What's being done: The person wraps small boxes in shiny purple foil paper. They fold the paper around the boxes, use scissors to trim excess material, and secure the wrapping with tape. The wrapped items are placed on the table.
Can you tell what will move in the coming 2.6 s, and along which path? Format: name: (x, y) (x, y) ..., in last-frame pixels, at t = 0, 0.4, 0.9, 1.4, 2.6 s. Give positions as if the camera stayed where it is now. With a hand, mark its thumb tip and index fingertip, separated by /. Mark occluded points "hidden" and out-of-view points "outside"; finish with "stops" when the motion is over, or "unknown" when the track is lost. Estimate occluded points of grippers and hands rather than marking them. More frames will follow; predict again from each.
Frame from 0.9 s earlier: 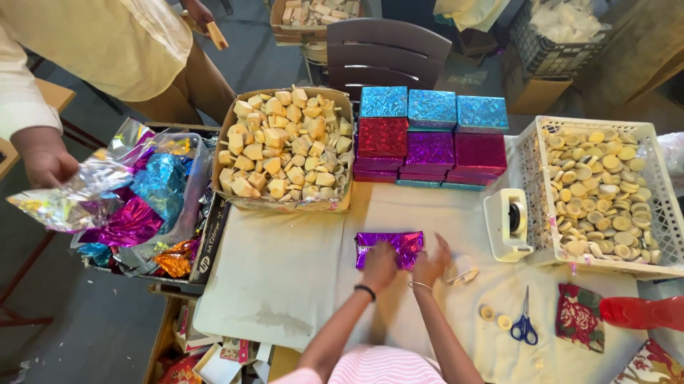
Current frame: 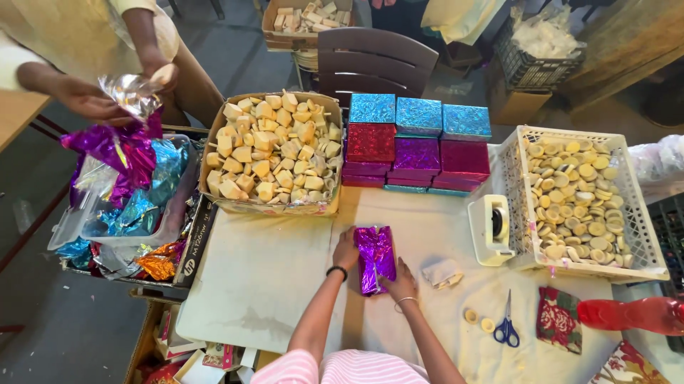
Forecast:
left hand: (354, 243)/(352, 224) (354, 225)/(372, 206) (356, 231)/(367, 226) (364, 222)/(364, 222) (368, 217)/(362, 219)
right hand: (380, 276)/(400, 255) (360, 285)/(397, 253) stops

